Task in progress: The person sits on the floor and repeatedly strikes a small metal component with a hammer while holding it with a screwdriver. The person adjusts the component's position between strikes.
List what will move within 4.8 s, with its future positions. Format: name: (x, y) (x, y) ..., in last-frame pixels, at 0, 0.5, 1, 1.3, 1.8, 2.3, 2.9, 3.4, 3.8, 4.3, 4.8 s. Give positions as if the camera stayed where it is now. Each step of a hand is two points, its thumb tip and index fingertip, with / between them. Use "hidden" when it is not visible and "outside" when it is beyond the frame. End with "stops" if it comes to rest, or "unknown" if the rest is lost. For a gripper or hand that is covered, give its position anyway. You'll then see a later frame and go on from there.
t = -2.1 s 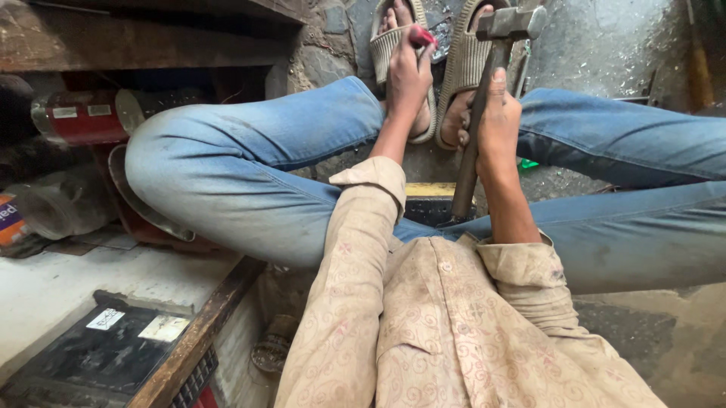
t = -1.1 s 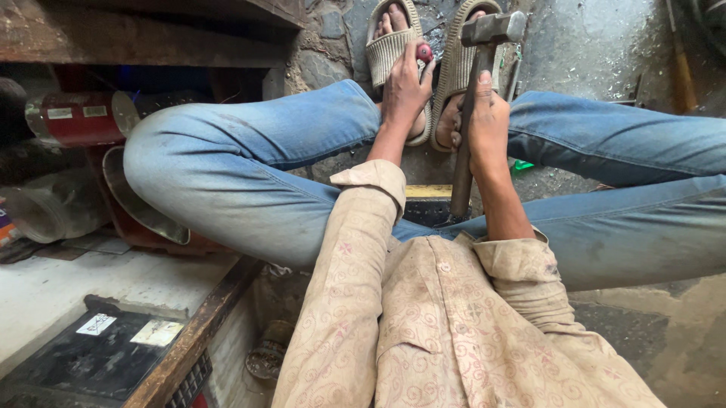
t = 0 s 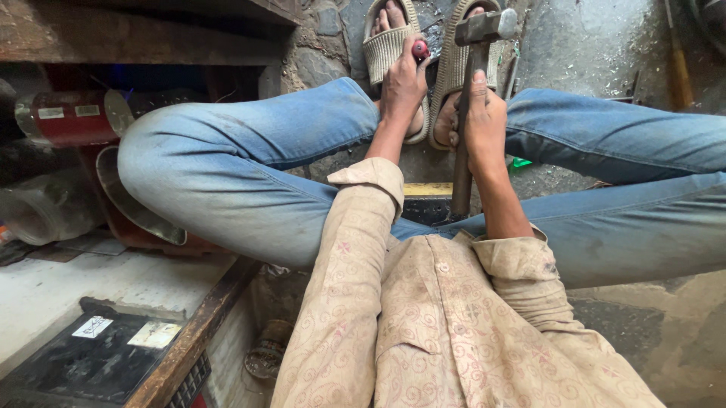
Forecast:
hammer with dark wooden handle: (474, 79) (469, 69) (517, 92) (478, 63) (501, 93) (521, 77) (509, 81) (479, 68) (616, 31) (513, 37) (486, 62)
red-handled screwdriver: (420, 51) (436, 49) (441, 50) (441, 54) (435, 50) (416, 34) (417, 36) (436, 42) (437, 41) (436, 44) (435, 55)
left hand: (429, 54)/(422, 32) (436, 57)/(436, 32) (431, 54)/(442, 28) (435, 55)/(445, 32) (442, 52)/(440, 35) (431, 41)/(414, 19) (433, 38)/(413, 14) (445, 45)/(437, 30) (449, 43)/(438, 28) (448, 46)/(439, 27) (447, 54)/(438, 35)
right hand: (483, 74)/(456, 107) (458, 84)/(474, 97) (494, 107)/(485, 110) (467, 81)/(480, 93) (498, 106)/(494, 116) (529, 90)/(504, 114) (515, 92)/(493, 118) (474, 80)/(482, 96) (572, 78)/(558, 50) (508, 68)/(508, 78) (482, 75)/(491, 94)

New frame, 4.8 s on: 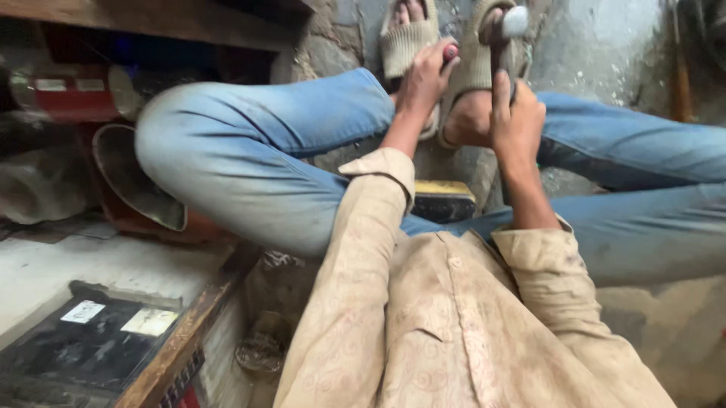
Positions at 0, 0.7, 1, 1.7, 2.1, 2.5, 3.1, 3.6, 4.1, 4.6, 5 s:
hammer with dark wooden handle: (501, 63) (491, 69) (496, 66) (494, 70) (494, 69) (563, 69) (577, 63) (571, 66) (527, 71) (499, 75) (498, 76)
red-handled screwdriver: (449, 53) (463, 100) (424, 38) (435, 45) (447, 46) (456, 45) (458, 44) (462, 48) (453, 34) (434, 25) (437, 30)
left hand: (461, 53)/(454, 33) (460, 93)/(467, 71) (434, 40)/(421, 23) (444, 50)/(435, 31) (456, 51)/(451, 30) (465, 50)/(456, 31) (466, 50)/(456, 28) (469, 56)/(462, 36) (465, 40)/(455, 20) (448, 30)/(429, 5) (452, 40)/(435, 15)
right hand: (498, 75)/(503, 96) (497, 72)/(486, 101) (502, 70)/(487, 103) (500, 72)/(486, 105) (479, 79)/(497, 91) (513, 98)/(527, 90) (542, 99)/(537, 97) (541, 99)/(537, 96) (516, 82)/(511, 103) (497, 79)/(482, 109) (496, 80)/(483, 109)

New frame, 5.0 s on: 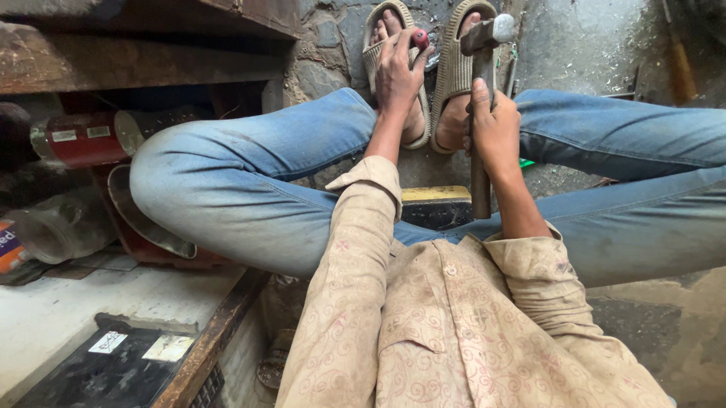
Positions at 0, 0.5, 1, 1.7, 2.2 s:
red-handled screwdriver: (419, 40) (425, 44) (424, 50) (413, 24) (413, 41)
left hand: (434, 47)/(415, 26) (438, 49)/(423, 32) (433, 54)/(425, 38) (427, 26)/(412, 6) (426, 45)/(387, 12)

